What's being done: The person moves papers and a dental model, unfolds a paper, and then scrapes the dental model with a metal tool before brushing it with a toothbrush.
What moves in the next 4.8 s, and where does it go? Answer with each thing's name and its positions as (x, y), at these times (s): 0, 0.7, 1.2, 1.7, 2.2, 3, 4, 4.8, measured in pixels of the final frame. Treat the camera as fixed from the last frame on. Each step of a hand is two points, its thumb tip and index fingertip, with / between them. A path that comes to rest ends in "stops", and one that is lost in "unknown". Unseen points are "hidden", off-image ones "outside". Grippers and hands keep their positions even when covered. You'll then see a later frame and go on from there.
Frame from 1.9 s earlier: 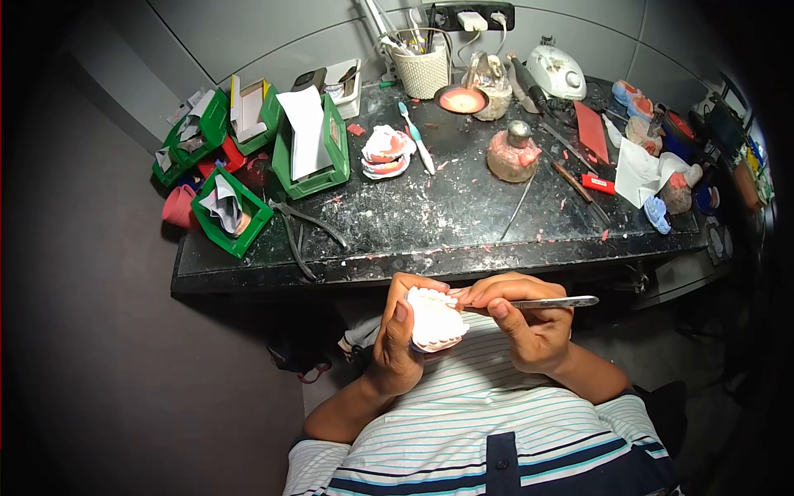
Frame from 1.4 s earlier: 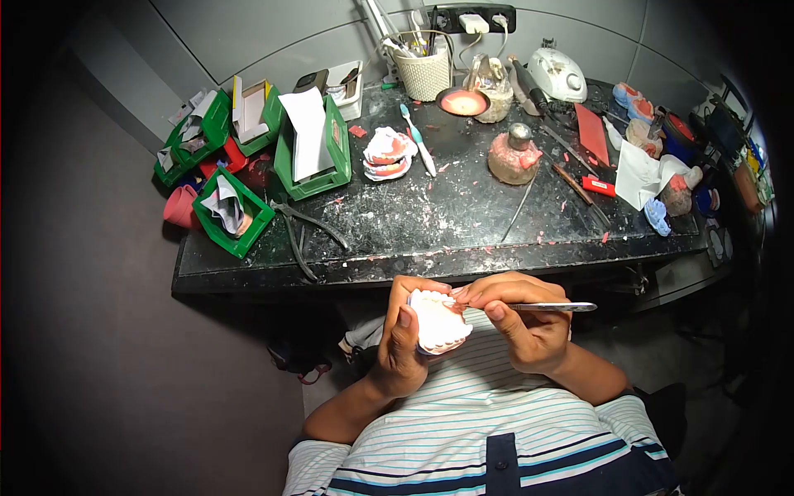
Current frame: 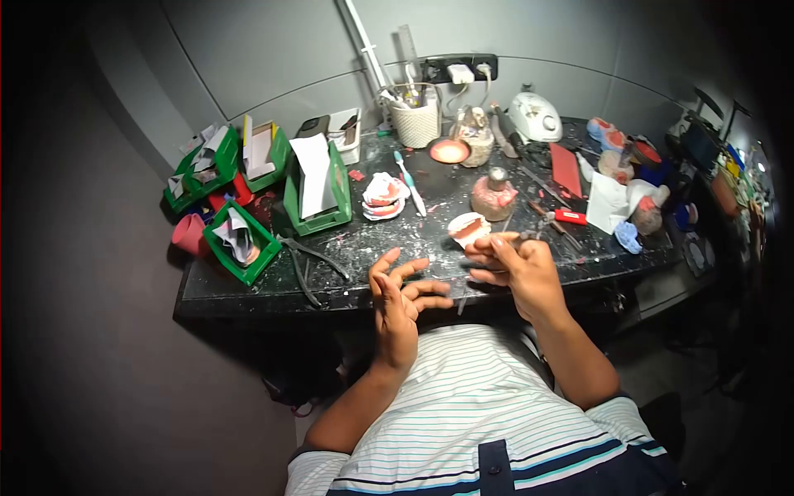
metal scalpel: (515, 238) (569, 228) (573, 269) (557, 280) (573, 271) (563, 271) (506, 310) (510, 321)
small scalpel blade: hidden hidden hidden hidden hidden (417, 302) (458, 304) (466, 311)
left hand: (377, 276)/(399, 249) (390, 303)/(401, 281) (422, 338)/(432, 324) (432, 333)/(448, 317) (430, 335)/(448, 320) (412, 314)/(423, 313) (444, 296)/(455, 294) (451, 303)/(454, 306)
right hand: (497, 236)/(478, 244) (547, 218)/(523, 223) (552, 266)/(536, 271) (534, 280)/(518, 287) (567, 257)/(531, 274) (562, 255)/(526, 272) (469, 315)/(465, 316) (479, 323)/(476, 319)

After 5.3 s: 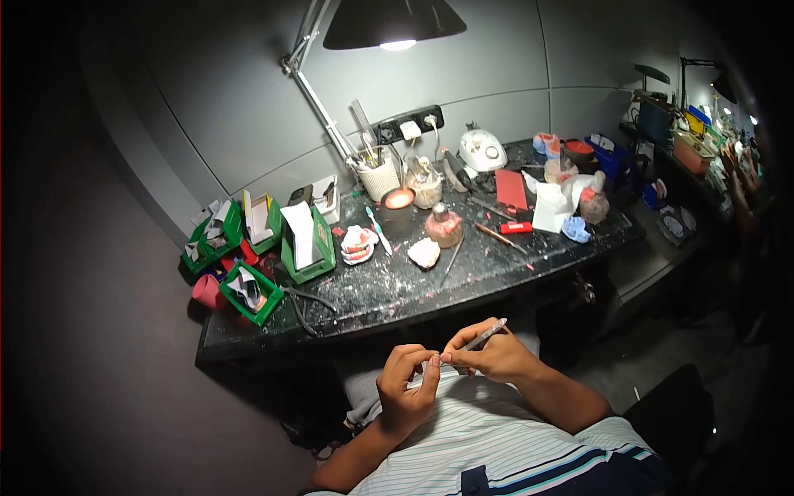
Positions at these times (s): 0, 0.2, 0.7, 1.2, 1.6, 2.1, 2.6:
metal scalpel: (478, 341) (489, 367) (491, 260) (434, 151) (428, 154) (436, 170) (433, 184)
left hand: (435, 358)/(433, 355) (443, 389)/(442, 387) (381, 288)/(379, 284) (379, 280)/(377, 279) (381, 283)/(379, 279) (376, 289)/(374, 285) (376, 289)/(374, 284)
right hand: (443, 357)/(446, 362) (452, 386)/(455, 390) (477, 235)/(454, 274) (424, 168)/(423, 153) (425, 163)/(417, 155) (431, 179)/(425, 174) (432, 185)/(429, 176)

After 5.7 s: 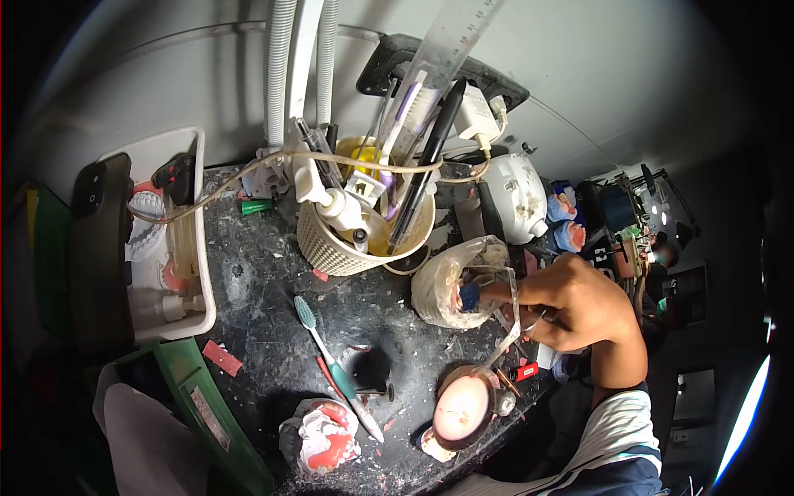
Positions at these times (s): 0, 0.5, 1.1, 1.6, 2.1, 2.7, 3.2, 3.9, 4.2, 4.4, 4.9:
metal scalpel: hidden hidden (521, 345) hidden hidden hidden hidden hidden (553, 459) (562, 454) (589, 436)

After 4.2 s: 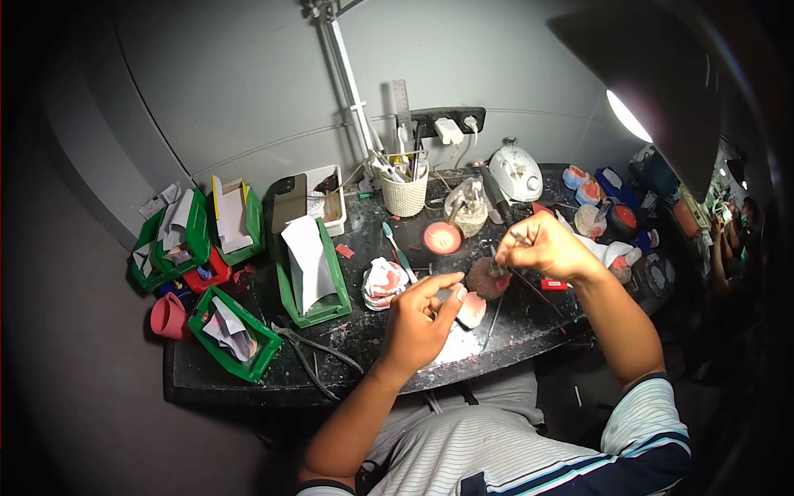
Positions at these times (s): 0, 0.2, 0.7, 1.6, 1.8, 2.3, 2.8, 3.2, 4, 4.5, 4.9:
metal scalpel: (527, 285) (525, 271) (516, 232) (434, 306) (435, 309) (439, 305) (434, 304) (459, 294) (478, 252) (474, 257) (471, 262)
small scalpel blade: hidden hidden (393, 253) hidden hidden hidden hidden (438, 287) (438, 280) stops
left hand: (460, 296)/(459, 279) (476, 283)/(478, 276) (387, 243)/(391, 246) (391, 245)/(389, 257) (389, 247)/(389, 258) (384, 247)/(385, 257) (390, 250)/(389, 262) (425, 279)/(426, 277) (423, 286)/(425, 287) (417, 279)/(419, 285) (418, 279)/(420, 285)
right hand: (506, 260)/(501, 262) (497, 286)/(493, 289) (497, 240)/(492, 239) (449, 306)/(440, 298) (448, 310)/(441, 297) (454, 311)/(444, 299) (447, 307)/(443, 298) (459, 297)/(456, 285) (497, 227)/(472, 248) (490, 249)/(465, 253) (485, 253)/(462, 259)

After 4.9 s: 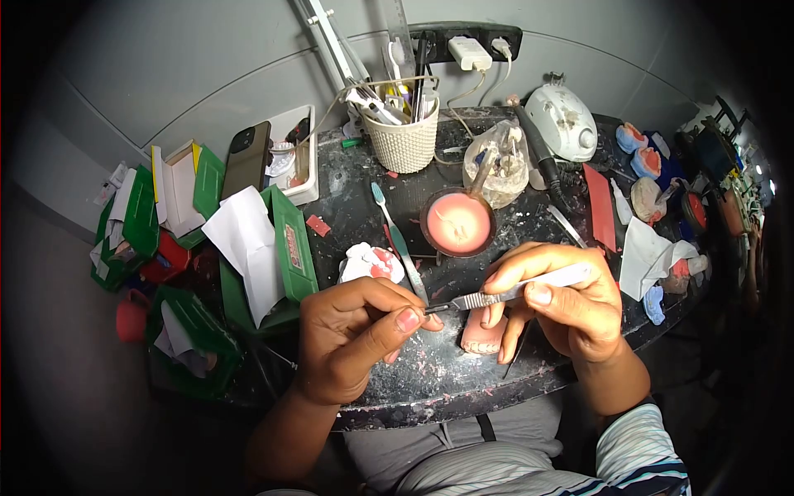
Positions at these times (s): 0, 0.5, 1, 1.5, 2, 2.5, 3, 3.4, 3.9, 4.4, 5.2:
dental model with pink wax denture and blue base: (483, 332) (483, 332) (492, 336) (398, 330) (427, 265) (441, 326) (441, 341) (436, 363) (429, 373) (433, 376) (435, 358)
metal scalpel: (509, 293) (509, 292) (564, 261) (517, 292) (558, 215) (552, 285) (545, 296) (536, 305) (525, 305) (524, 293) (528, 305)
small scalpel blade: (435, 309) (437, 309) (486, 272) (454, 313) (507, 221) (474, 279) (466, 297) (457, 327) (454, 338) (455, 333) (457, 324)
left hand: (408, 314)/(412, 321) (414, 314)/(419, 321) (482, 349)/(493, 308) (394, 329)/(410, 316) (429, 275)/(436, 235) (449, 343)/(456, 278) (468, 380)/(449, 298) (445, 391)/(441, 338) (437, 400)/(448, 359) (431, 404)/(452, 360) (442, 381)/(436, 337)
right hand: (538, 282)/(491, 282) (530, 287)/(484, 280) (557, 266)/(538, 235) (491, 293)/(477, 299) (547, 206)/(536, 209) (524, 292)/(521, 269) (493, 309)/(490, 289) (486, 324)/(480, 318) (484, 326)/(480, 324) (489, 318)/(481, 325) (478, 321)/(476, 313)

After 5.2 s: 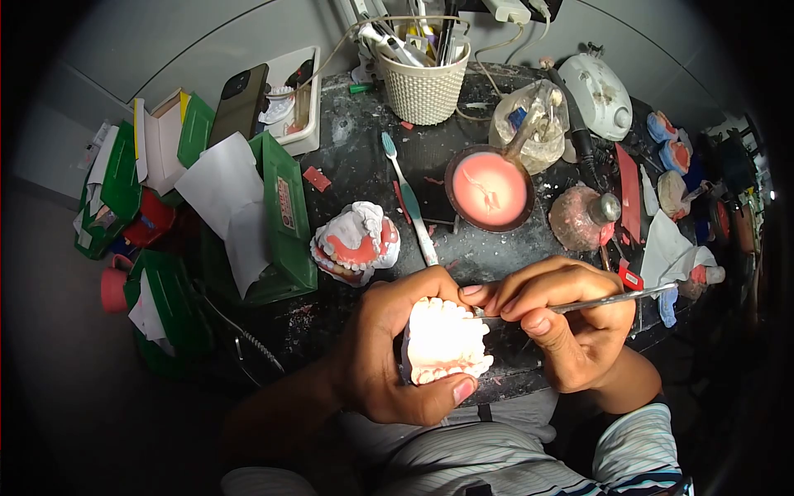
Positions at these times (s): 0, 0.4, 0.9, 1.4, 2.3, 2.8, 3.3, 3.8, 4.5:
dental model with pink wax denture and blue base: (444, 341) (442, 338) (447, 323) (440, 315) (450, 325) (451, 326) (452, 329) (460, 310) (441, 312)
metal scalpel: (574, 306) (571, 300) (588, 290) (580, 307) (577, 315) (566, 310) (567, 303) (577, 288) (581, 305)
small scalpel blade: (486, 319) (482, 319) (497, 293) (486, 305) (489, 304) (483, 304) (479, 309) hidden hidden
left hand: (460, 384)/(454, 326) (453, 383)/(457, 330) (480, 337)/(448, 272) (460, 309)/(434, 265) (477, 366)/(469, 297) (483, 365)/(466, 294) (474, 370)/(460, 309) (479, 363)/(470, 314) (449, 358)/(453, 303)
right hand: (513, 318)/(511, 307) (513, 316)/(507, 308) (548, 293)/(540, 281) (526, 308)/(523, 297) (515, 311)/(510, 297) (506, 307)/(500, 292) (509, 305)/(501, 297) (535, 285)/(518, 285) (502, 306)/(495, 294)

